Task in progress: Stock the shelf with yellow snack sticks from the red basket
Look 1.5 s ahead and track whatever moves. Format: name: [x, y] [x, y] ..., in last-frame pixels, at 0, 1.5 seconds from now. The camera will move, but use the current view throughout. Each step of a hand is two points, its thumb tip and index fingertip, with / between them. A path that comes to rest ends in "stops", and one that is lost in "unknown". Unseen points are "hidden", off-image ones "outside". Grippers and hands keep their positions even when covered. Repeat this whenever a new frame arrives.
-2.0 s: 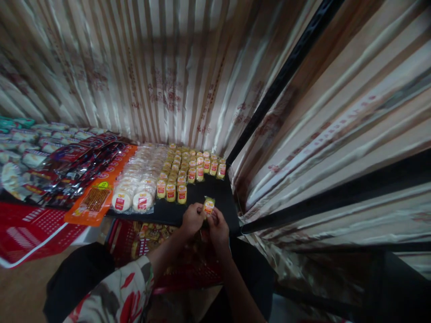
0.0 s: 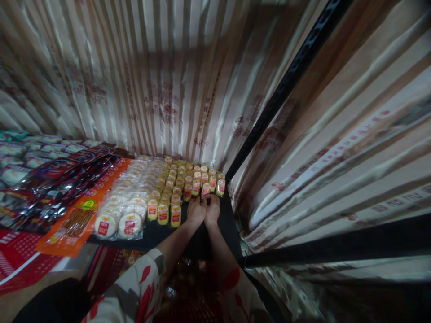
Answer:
left hand: [201, 203]/[200, 199] [203, 210]/[204, 211]
right hand: [205, 198]/[206, 198] [206, 210]/[205, 208]

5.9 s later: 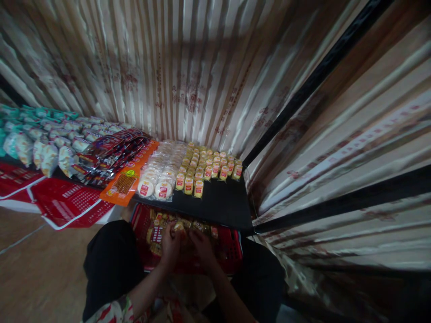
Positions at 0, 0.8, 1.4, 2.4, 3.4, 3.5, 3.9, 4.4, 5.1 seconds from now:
yellow snack packet with red label: [178, 228] [210, 210] [229, 196] [232, 175] stops
left hand: [178, 229]/[177, 224] [206, 214]/[204, 205] [223, 202]/[226, 197] [230, 185]/[229, 179] unknown
right hand: [189, 233]/[187, 232] [212, 219]/[213, 213] [230, 201]/[232, 198] [234, 180]/[236, 179] [235, 182]/[234, 180] [237, 181]/[236, 179] [237, 181]/[238, 176] [242, 177]/[243, 174] [239, 178]/[239, 173]

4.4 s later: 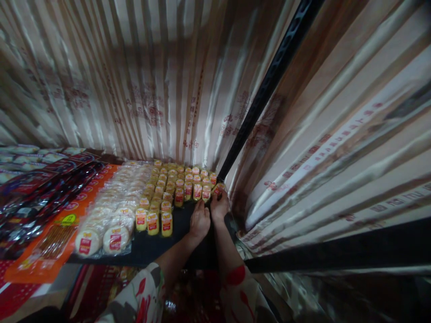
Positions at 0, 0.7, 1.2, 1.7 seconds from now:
left hand: [206, 208]/[205, 201] [207, 210]/[205, 201] [206, 211]/[206, 201] [202, 228]/[204, 218]
right hand: [217, 195]/[219, 190] [215, 196]/[214, 189] [216, 197]/[217, 189] [212, 215]/[214, 206]

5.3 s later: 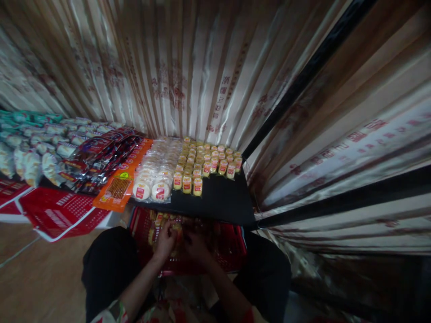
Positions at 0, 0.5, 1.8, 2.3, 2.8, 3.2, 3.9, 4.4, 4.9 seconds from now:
yellow snack packet with red label: [176, 231] [195, 224] [243, 188] [245, 176] [241, 171] stops
left hand: [174, 231]/[177, 224] [194, 226]/[196, 216] [233, 188]/[237, 180] [231, 186]/[236, 177] [227, 186]/[234, 176] [227, 186]/[234, 176] [234, 188]/[235, 181] [230, 201]/[231, 194] [221, 222]/[223, 214]
right hand: [184, 242]/[178, 235] [200, 237]/[192, 232] [240, 191]/[249, 186] [243, 181]/[253, 175] [240, 177]/[248, 170] [239, 176]/[246, 170] [239, 182]/[246, 176] [235, 195]/[235, 188] [221, 215]/[216, 208]

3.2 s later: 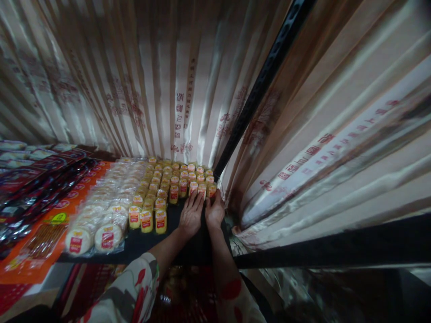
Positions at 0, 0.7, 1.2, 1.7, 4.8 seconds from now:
left hand: [197, 212]/[204, 199] [204, 215]/[206, 204] [199, 234]/[201, 223] [187, 269]/[191, 254] [145, 282]/[144, 290]
right hand: [210, 199]/[217, 190] [209, 206]/[217, 197] [205, 225]/[206, 214] [188, 258]/[182, 246] [141, 296]/[137, 274]

